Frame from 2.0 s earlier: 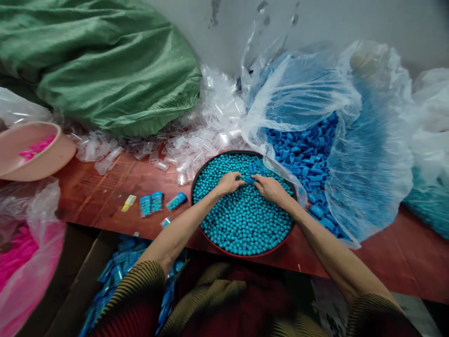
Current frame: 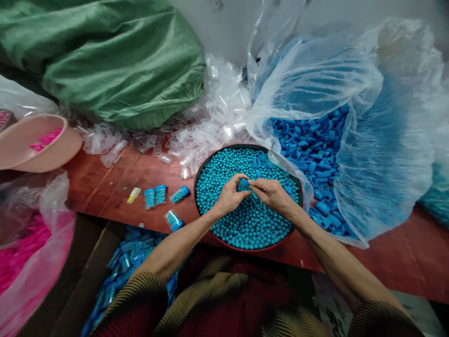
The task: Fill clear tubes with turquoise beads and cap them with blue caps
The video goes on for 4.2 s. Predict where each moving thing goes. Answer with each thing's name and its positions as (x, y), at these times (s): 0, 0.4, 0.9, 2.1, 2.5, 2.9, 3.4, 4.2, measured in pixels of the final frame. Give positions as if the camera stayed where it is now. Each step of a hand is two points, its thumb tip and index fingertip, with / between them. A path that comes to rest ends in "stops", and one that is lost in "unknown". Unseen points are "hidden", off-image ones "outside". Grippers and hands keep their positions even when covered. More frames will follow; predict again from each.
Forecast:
capped bead tube: (180, 195) (180, 195) (180, 195) (179, 189) (147, 198) hidden hidden hidden
bunch of empty clear tubes: hidden hidden hidden hidden hidden (196, 149) (220, 127) (234, 168)
left hand: (249, 193)/(248, 180) (246, 193)/(247, 180) (247, 192)/(248, 183) (190, 199)/(192, 189) (163, 200)/(165, 201) (175, 153)/(178, 156) (208, 127)/(207, 123) (218, 171)/(223, 163)
right hand: (250, 187)/(243, 188) (252, 182)/(248, 169) (235, 205)/(240, 178) (217, 231)/(210, 225) (225, 204)/(220, 197) (219, 175)/(213, 168) (228, 146)/(233, 131) (251, 175)/(241, 170)

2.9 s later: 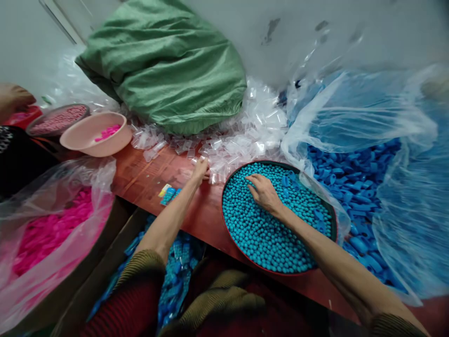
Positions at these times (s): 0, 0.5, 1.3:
bunch of empty clear tubes: (228, 157) (254, 141) (264, 181)
left hand: (209, 158)/(210, 161) (244, 139)/(242, 136) (249, 182)/(254, 175)
right hand: (249, 186)/(244, 178) (260, 160)/(265, 147) (281, 192)/(270, 185)

